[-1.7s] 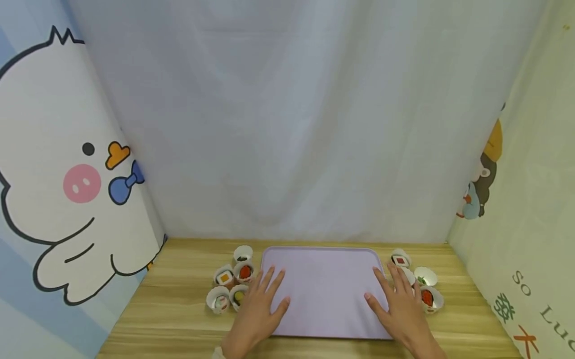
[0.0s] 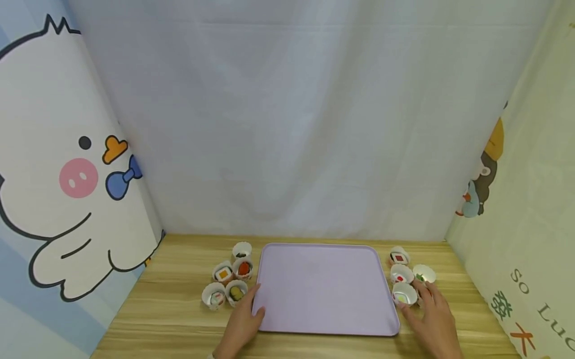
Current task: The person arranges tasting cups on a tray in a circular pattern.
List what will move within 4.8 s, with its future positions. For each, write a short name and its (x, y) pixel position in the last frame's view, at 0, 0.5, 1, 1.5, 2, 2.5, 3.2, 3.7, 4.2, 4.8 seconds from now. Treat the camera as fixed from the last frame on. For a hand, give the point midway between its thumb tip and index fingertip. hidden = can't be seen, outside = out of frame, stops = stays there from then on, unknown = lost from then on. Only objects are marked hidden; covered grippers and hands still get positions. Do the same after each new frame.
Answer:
paper cup with red roe sushi: (430, 297) (430, 297) (430, 296) (429, 296) (429, 296) (428, 297) (437, 292) (423, 274) (395, 259) (362, 251)
right hand: (396, 287) (414, 287) (417, 287) (415, 287) (413, 287) (412, 288) (420, 283) (407, 266) (381, 253) (351, 246)

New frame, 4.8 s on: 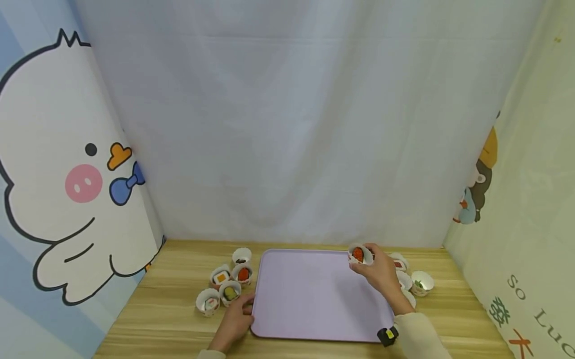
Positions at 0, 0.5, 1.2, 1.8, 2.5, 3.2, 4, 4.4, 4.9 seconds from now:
paper cup with red roe sushi: (360, 256) (341, 252) (322, 251) (318, 255) stops
right hand: (349, 251) (332, 247) (314, 247) (311, 251) (313, 250) (323, 241) (356, 249) (373, 258) (391, 271)

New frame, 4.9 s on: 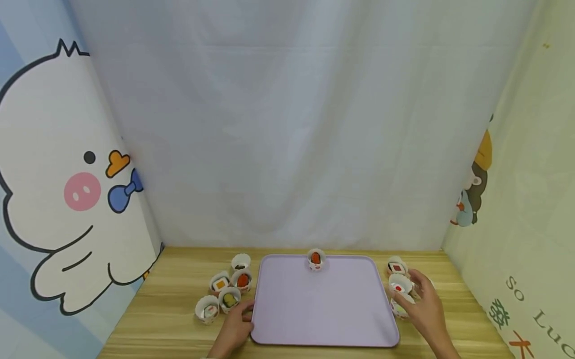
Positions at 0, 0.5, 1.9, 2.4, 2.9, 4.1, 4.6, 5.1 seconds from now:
paper cup with pale green and white food: (400, 306) (400, 306) (408, 308) (413, 301) (403, 288) (364, 263) (348, 263) (341, 265)
right hand: (391, 274) (397, 290) (395, 298) (400, 292) (391, 278) (355, 258) (341, 258) (334, 260)

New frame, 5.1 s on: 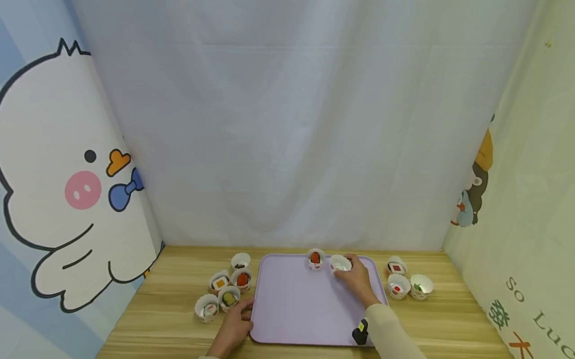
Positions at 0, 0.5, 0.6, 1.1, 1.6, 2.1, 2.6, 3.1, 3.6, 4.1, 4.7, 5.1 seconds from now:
right hand: (333, 260) (330, 262) (330, 262) (328, 259) (332, 252) (343, 250) (356, 253) (382, 254) (406, 252) (418, 257) (417, 270) (411, 275)

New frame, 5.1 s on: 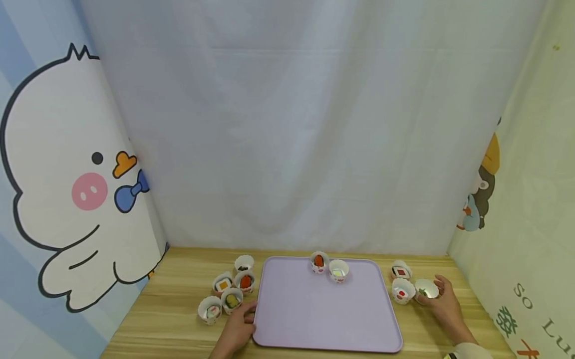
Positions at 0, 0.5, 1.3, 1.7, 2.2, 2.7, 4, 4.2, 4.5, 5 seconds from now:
paper cup with green garnish: (426, 291) (427, 291) (432, 289) (434, 287) (432, 281) (414, 277) (365, 279) (361, 283) (358, 285) (353, 286)
right hand: (416, 279) (413, 282) (418, 282) (421, 279) (418, 272) (401, 269) (356, 271) (352, 275) (349, 278) (345, 280)

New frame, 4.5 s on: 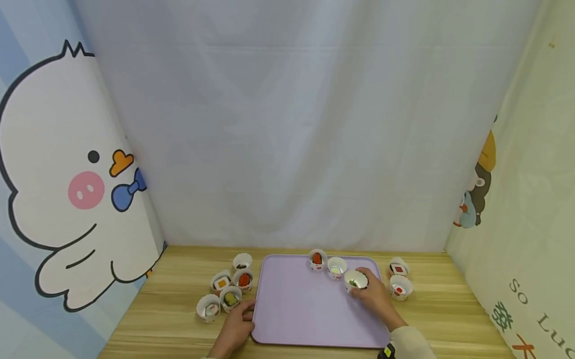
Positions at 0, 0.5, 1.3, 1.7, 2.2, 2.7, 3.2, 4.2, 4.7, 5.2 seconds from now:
right hand: (347, 275) (344, 277) (345, 275) (351, 263) (374, 253) (396, 263) (401, 272) (391, 280) stops

